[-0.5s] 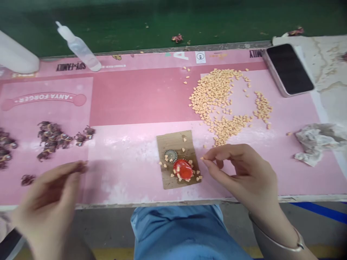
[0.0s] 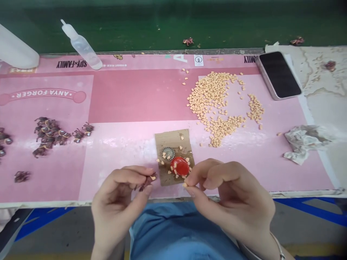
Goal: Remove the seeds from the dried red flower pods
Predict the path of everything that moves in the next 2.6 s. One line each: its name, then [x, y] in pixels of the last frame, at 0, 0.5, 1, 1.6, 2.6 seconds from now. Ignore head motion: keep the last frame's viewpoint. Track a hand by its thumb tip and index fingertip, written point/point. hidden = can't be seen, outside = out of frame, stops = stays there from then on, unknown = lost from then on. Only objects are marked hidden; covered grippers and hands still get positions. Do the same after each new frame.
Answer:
dark red pod-like piece: [148, 180] [166, 186] [162, 192] [168, 191] [152, 163]
small beige seed: [185, 185] [187, 200] [190, 191] [185, 189] hidden
left hand: [147, 182]/[145, 181] [169, 185]/[173, 179] [168, 192]/[166, 188] [161, 190]/[167, 198] [150, 164]/[144, 166]
right hand: [189, 181]/[207, 197] [183, 199]/[214, 205] [189, 191]/[215, 199] [183, 190]/[208, 189] [236, 157]/[235, 150]

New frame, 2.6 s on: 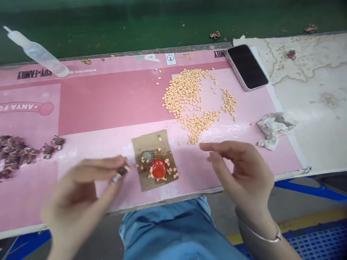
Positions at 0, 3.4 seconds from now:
dark red pod-like piece: [120, 173] [236, 26]
left hand: [123, 173]/[112, 177] [63, 187]/[51, 180]
right hand: [209, 153]/[207, 147] [177, 154]/[175, 164]

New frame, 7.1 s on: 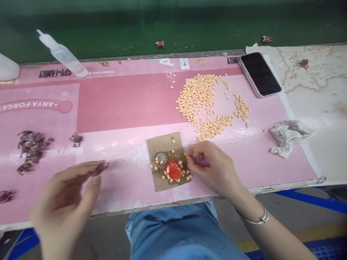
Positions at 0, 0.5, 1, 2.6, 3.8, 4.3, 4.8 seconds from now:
dark red pod-like piece: [99, 169] [160, 198] [173, 206] [175, 197] [137, 45] [152, 46] [152, 46]
small beige seed: [185, 154] [181, 202] [181, 206] hidden hidden hidden hidden
left hand: [101, 173]/[92, 168] [166, 214]/[150, 214] [178, 210]/[163, 204] [180, 200]/[167, 191] [132, 44]/[120, 45] unknown
right hand: [194, 155]/[194, 162] [183, 196]/[214, 218] [181, 204]/[210, 217] [190, 217]/[170, 210] [242, 160]/[240, 163] [241, 154]/[234, 155] [194, 154]/[193, 160]

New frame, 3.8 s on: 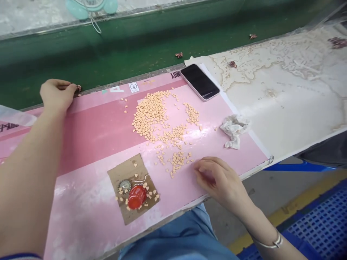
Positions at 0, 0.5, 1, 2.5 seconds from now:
dark red pod-like piece: [79, 88] [151, 82] stops
dark red pod-like piece: [30, 197] [30, 197] [30, 197] [105, 256]
small beige seed: hidden hidden [148, 176] [118, 250]
right hand: [201, 167]/[197, 172] [198, 162]/[191, 165] [157, 174]/[154, 182] [124, 243]/outside

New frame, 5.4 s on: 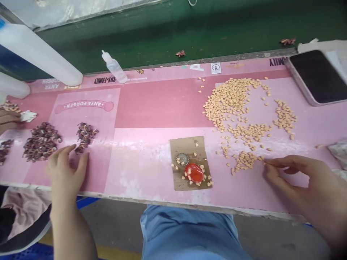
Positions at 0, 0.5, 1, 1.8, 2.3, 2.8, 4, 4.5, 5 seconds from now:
dark red pod-like piece: hidden hidden [142, 163] [195, 178] [194, 183] [168, 88] [168, 50] stops
pile of dark red pod-like pieces: [42, 141] [42, 141] [42, 141] [42, 141] [42, 141] [42, 141] [42, 143] [76, 140] [126, 145]
small beige seed: hidden [265, 162] [209, 158] [196, 197] [191, 196] hidden hidden hidden hidden

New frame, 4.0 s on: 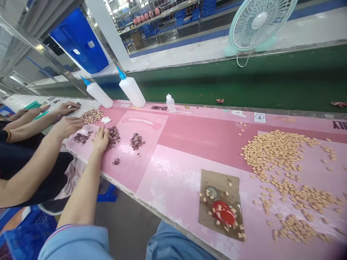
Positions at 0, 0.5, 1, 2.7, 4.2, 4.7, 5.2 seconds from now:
dark red pod-like piece: hidden hidden hidden [151, 177] hidden hidden [167, 189]
pile of dark red pod-like pieces: [111, 137] [129, 142] [164, 158] [169, 156] stops
small beige seed: hidden hidden hidden hidden [313, 248] [245, 204] [244, 203]
left hand: [113, 130]/[108, 127] [134, 134]/[132, 128] [158, 145]/[160, 139] [153, 182]/[149, 172] unknown

